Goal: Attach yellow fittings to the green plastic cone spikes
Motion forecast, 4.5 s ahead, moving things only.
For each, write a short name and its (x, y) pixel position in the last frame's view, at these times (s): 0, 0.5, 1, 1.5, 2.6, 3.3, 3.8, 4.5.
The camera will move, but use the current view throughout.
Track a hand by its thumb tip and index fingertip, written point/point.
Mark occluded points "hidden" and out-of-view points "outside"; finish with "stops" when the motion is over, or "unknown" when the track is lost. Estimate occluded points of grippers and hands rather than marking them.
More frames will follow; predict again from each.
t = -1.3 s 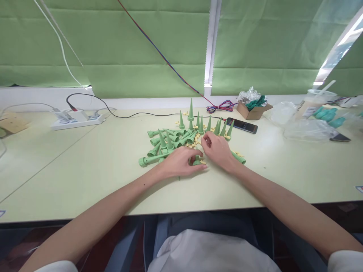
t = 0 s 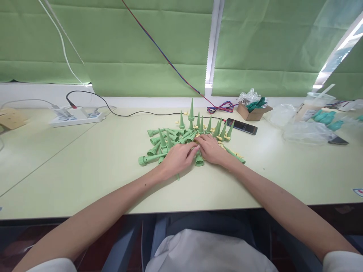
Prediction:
left hand: (197, 148)/(196, 154) (191, 147)/(194, 147) (191, 148)/(194, 147) (192, 149)/(195, 149) (191, 152)/(196, 147) (191, 148)/(197, 143) (194, 146)/(197, 141) (192, 141)/(194, 144)

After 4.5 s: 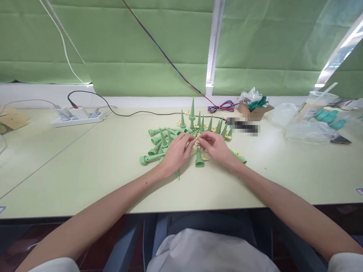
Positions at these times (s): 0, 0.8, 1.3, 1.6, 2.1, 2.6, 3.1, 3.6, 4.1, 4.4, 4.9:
green plastic cone spike: (199, 158) (199, 158) (199, 158) (199, 158) (200, 157) (198, 156) (190, 145) (187, 143) (187, 143) (187, 143) (190, 144)
left hand: (193, 141)/(195, 143) (193, 141)/(193, 147) (192, 140)/(192, 147) (202, 150)/(198, 154) (205, 157)/(202, 160) (202, 157)/(202, 156) (193, 146)/(196, 144) (190, 142)/(193, 141) (190, 141)/(193, 139) (191, 142)/(194, 139) (194, 148)/(196, 138)

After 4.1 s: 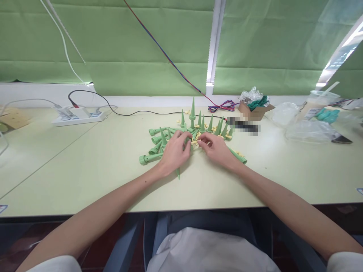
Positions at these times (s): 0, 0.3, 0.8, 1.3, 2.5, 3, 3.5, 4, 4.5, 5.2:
left hand: (191, 141)/(194, 139) (191, 141)/(194, 138) (194, 148)/(197, 138) (195, 147)/(197, 138) (195, 147)/(196, 138) (196, 142)/(199, 139) (197, 140)/(198, 141) (194, 138)/(194, 136) stops
right hand: (199, 141)/(198, 144) (197, 143)/(196, 144) (198, 142)/(197, 143) (199, 140)/(200, 146) (199, 137)/(202, 146) (199, 136)/(205, 148) (198, 135)/(204, 152) (196, 146)/(195, 143) stops

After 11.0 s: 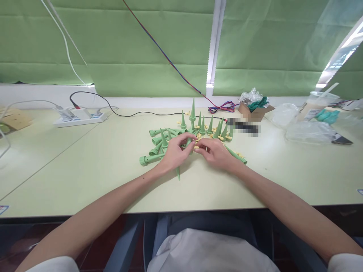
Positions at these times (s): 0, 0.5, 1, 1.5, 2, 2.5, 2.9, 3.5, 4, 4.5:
green plastic cone spike: (188, 142) (189, 142) (190, 140) (189, 137) (198, 145) (199, 150) (200, 150) (191, 135) (174, 122) (178, 125)
small yellow fitting: (196, 147) (196, 147) (196, 146) (195, 143) (200, 152) (198, 154) (202, 156) (190, 145) hidden hidden
left hand: (194, 143)/(197, 142) (195, 143)/(198, 142) (196, 141)/(196, 133) (196, 139)/(190, 126) (204, 145)/(203, 141) (204, 145)/(208, 148) (203, 146)/(206, 146) (209, 168)/(202, 173) (210, 170)/(199, 175) (210, 170)/(199, 176)
right hand: (196, 149)/(199, 153) (196, 149)/(200, 155) (197, 148)/(202, 155) (196, 145)/(202, 152) (203, 134)/(203, 138) (202, 133)/(205, 140) (202, 133)/(205, 140) (192, 122)/(193, 129) (174, 112)/(173, 118) (178, 114)/(178, 121)

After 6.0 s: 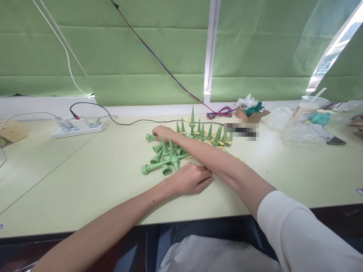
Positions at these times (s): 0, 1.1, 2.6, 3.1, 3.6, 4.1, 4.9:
green plastic cone spike: (153, 138) (198, 147) (197, 153) (199, 153) (200, 156) (199, 153) (197, 155)
left hand: (212, 177)/(205, 185) (200, 158)/(201, 158) (199, 157)/(194, 162) (200, 156)/(195, 163) (200, 148)/(200, 147) (201, 154)/(199, 152) (199, 150)/(196, 152)
right hand: (158, 138)/(157, 137) (196, 144)/(196, 136) (206, 148)/(208, 152) (207, 156)/(212, 154) (209, 154)/(213, 155) (210, 149)/(212, 152) (204, 142)/(208, 149)

